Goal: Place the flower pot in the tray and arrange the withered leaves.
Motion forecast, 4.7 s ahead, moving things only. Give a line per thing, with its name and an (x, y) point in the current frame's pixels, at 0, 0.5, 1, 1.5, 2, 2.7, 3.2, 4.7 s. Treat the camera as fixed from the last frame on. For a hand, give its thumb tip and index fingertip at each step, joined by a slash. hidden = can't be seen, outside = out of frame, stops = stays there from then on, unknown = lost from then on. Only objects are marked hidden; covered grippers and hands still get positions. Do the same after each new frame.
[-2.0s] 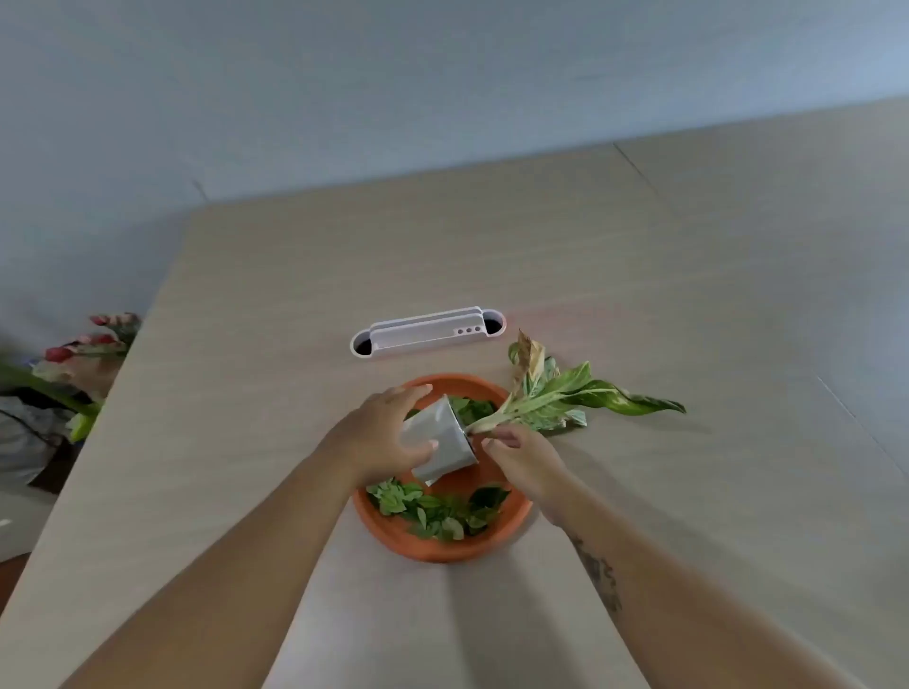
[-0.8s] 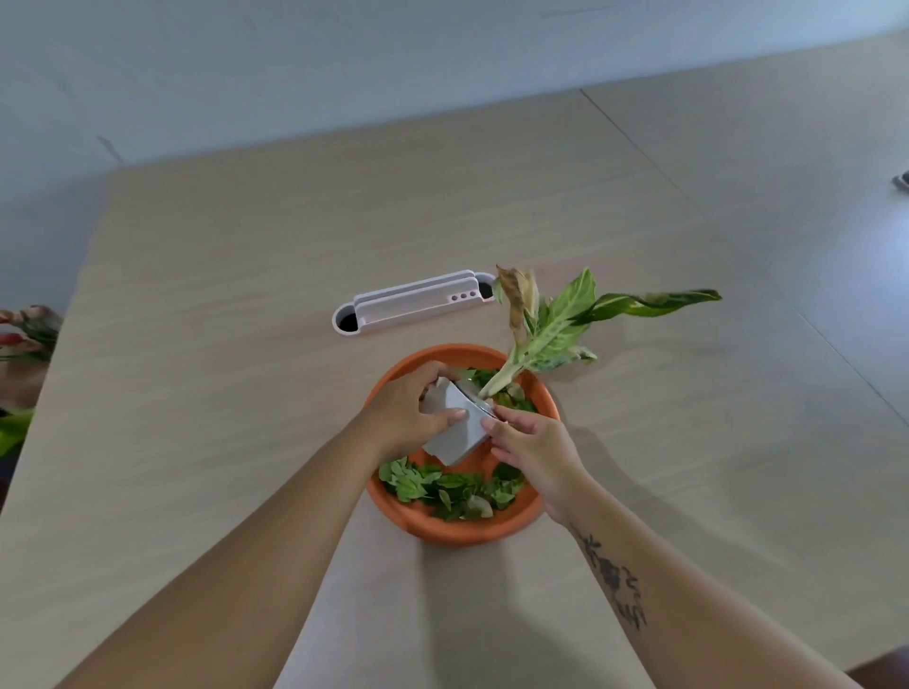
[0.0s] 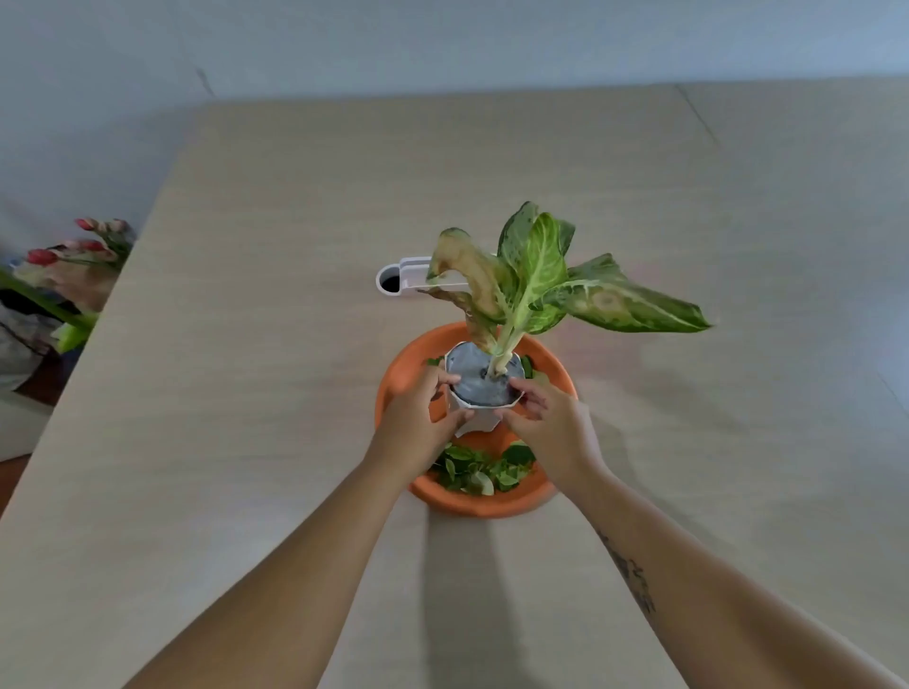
bunch of loose green leaves: (480, 469) (480, 469) (480, 469) (476, 467) (471, 467) (465, 464) (465, 464) (480, 431)
left hand: (473, 409)/(460, 381) (474, 424)/(455, 391) (470, 418)/(453, 388) (471, 471)/(436, 398) (463, 488)/(448, 418) (445, 469)/(452, 436) (435, 453)/(447, 445) (460, 437)/(462, 431)
right hand: (496, 412)/(511, 376) (498, 421)/(514, 392) (505, 407)/(515, 368) (495, 483)/(503, 430) (478, 494)/(485, 441) (489, 483)/(485, 450) (504, 471)/(490, 462) (512, 429)/(509, 423)

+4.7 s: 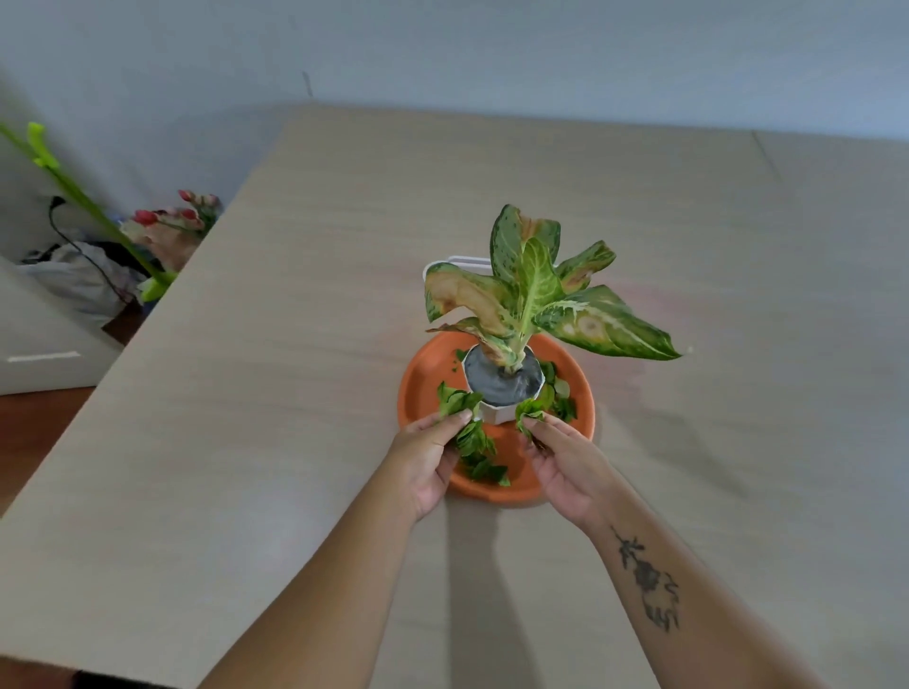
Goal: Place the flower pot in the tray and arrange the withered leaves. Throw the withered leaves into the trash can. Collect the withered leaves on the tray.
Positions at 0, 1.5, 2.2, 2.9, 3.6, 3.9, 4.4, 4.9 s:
bunch of loose green leaves: (490, 408) outside outside outside outside outside hidden hidden
left hand: (472, 415)/(476, 412) outside outside outside outside outside outside (261, 536)/(267, 541)
right hand: (522, 418)/(520, 411) outside outside outside/(122, 688) outside outside outside (394, 533)/(389, 523)

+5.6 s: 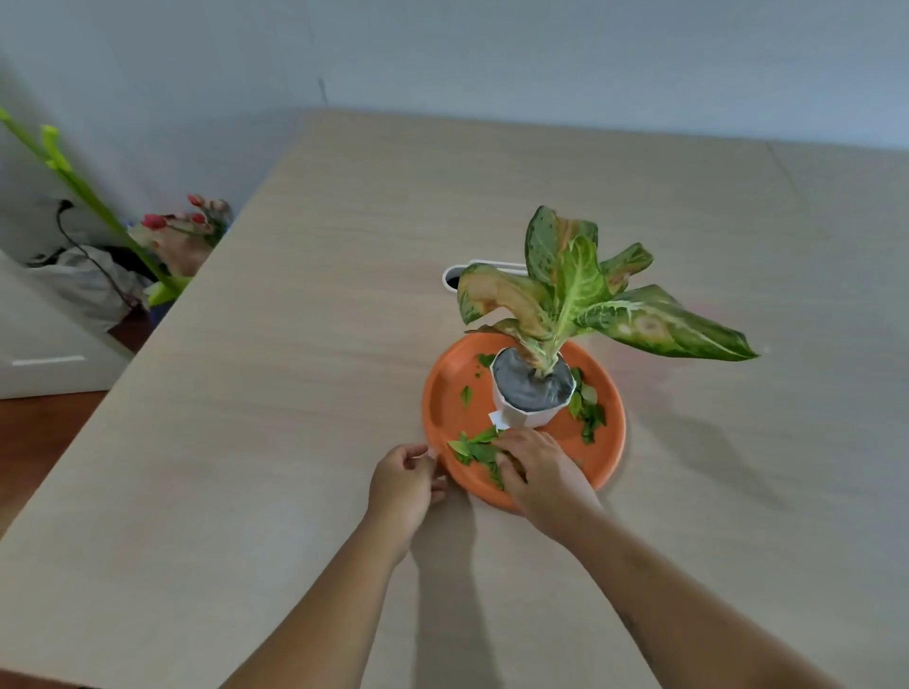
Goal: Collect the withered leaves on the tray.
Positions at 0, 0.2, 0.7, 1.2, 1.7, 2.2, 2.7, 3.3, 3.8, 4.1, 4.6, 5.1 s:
plant in small white pot: (531, 388) (531, 388) (531, 388) (531, 388) (531, 388) (531, 388) (509, 383) (490, 371) (487, 371) (470, 369) stops
bunch of loose green leaves: (587, 406) (587, 406) (587, 406) (587, 406) (553, 428) (556, 415) (561, 412) (544, 403) (544, 403) (544, 403) (517, 435) (508, 434)
left hand: (430, 451)/(431, 448) (427, 443)/(437, 445) (408, 419)/(414, 423) (423, 448)/(423, 461) (421, 451)/(420, 455) (452, 432)/(414, 401) (532, 410)/(504, 354) (511, 390)/(461, 358) (507, 392)/(456, 349) (496, 390)/(434, 348) (391, 429)/(371, 412) (404, 440)/(400, 426)
right hand: (501, 458)/(492, 444) (457, 466)/(456, 423) (504, 523)/(493, 469) (489, 507)/(478, 469) (504, 516)/(495, 477) (520, 501)/(517, 448) (517, 499)/(514, 451) (485, 494)/(496, 454) (498, 493)/(519, 436) (469, 485)/(507, 445) (512, 387)/(501, 346) (509, 435)/(510, 404)

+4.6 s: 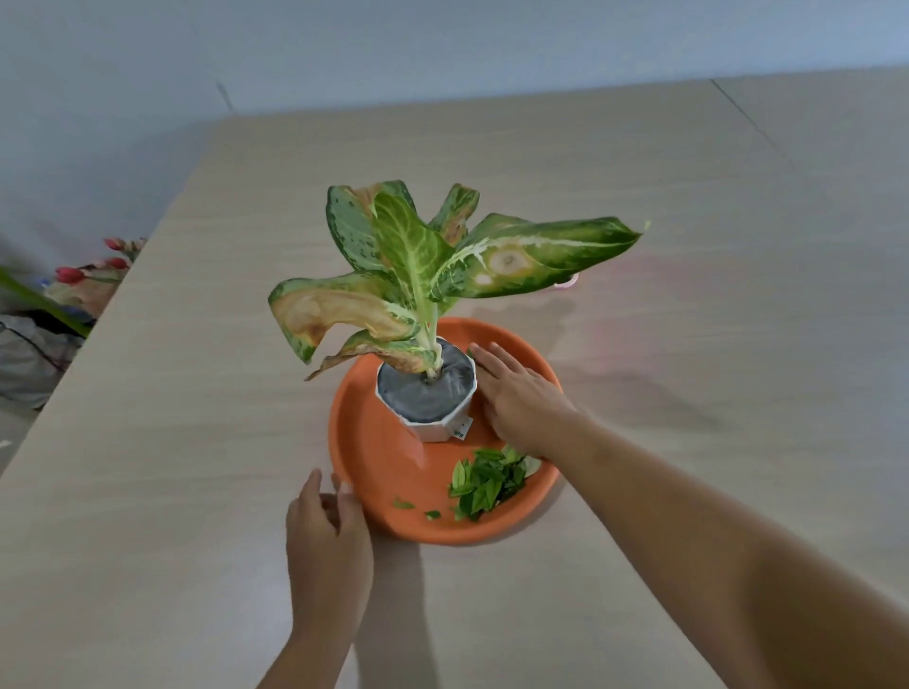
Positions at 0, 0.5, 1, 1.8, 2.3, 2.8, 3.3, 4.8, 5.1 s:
plant in small white pot: (428, 391) (428, 391) (428, 391) (428, 391) (428, 391) (427, 382) (431, 377) (386, 371) (346, 376)
bunch of loose green leaves: (490, 476) (475, 482) (463, 494) (455, 491) (447, 503) (458, 475) stops
left hand: (342, 481)/(318, 462) (359, 493)/(354, 475) (362, 489)/(372, 493) (334, 463)/(342, 468) (335, 467)/(336, 474) (448, 423)/(414, 374) (453, 411)/(427, 368) (421, 404)/(380, 358) (381, 414)/(340, 364)
right hand: (485, 398)/(465, 352) (488, 461)/(485, 421) (474, 476)/(486, 427) (445, 530)/(429, 488) (433, 520)/(424, 466) (456, 485)/(458, 433) (453, 480)/(458, 440) (457, 414)/(461, 373) (433, 383)/(435, 344)

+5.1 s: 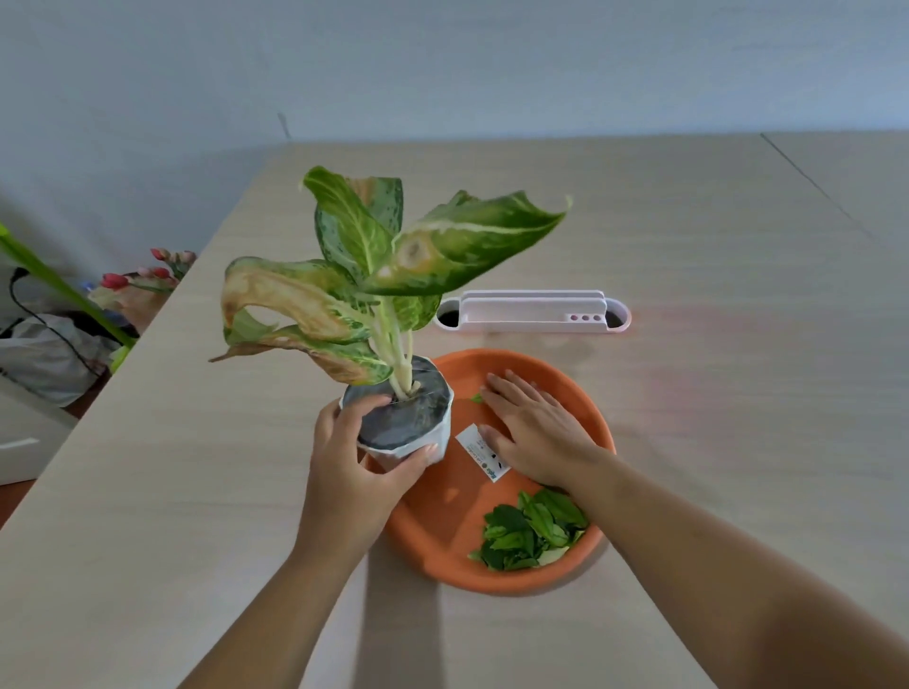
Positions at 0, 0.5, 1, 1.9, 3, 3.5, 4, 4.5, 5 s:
plant in small white pot: (399, 412) (403, 417) (427, 414) (495, 411) (490, 464) stops
bunch of loose green leaves: (530, 528) (530, 528) (530, 528) (530, 528) (481, 612) (477, 601) (471, 586) (460, 570) (460, 569)
left hand: (434, 456)/(396, 399) (444, 463)/(396, 402) (462, 457)/(422, 402) (517, 450)/(466, 389) (482, 641)/(470, 536) (452, 605)/(474, 569) (436, 578)/(459, 564) (445, 538)/(449, 530) (441, 551)/(444, 543)
right hand: (481, 423)/(483, 382) (501, 426)/(493, 389) (527, 463)/(513, 426) (538, 516)/(536, 471) (504, 623)/(510, 541) (509, 620)/(494, 575) (511, 604)/(496, 567) (510, 567)/(502, 562) (504, 566)/(497, 556)

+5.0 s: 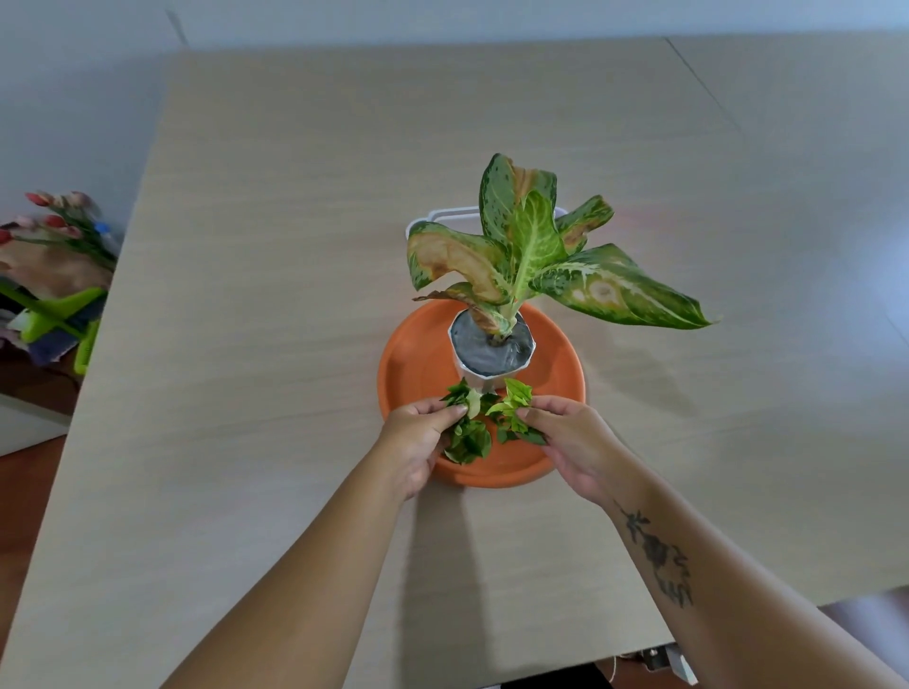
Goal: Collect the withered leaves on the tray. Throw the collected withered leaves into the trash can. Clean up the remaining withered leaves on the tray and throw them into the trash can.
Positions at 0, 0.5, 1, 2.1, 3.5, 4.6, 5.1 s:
bunch of loose green leaves: (489, 418) (496, 411) (486, 415) outside outside outside hidden
left hand: (466, 414)/(463, 411) (480, 411)/(480, 407) (474, 417)/(472, 410) outside outside outside (385, 544)/(387, 542)
right hand: (517, 411)/(509, 407) (526, 404)/(519, 399) (521, 406)/(516, 400) outside outside outside (505, 474)/(498, 470)

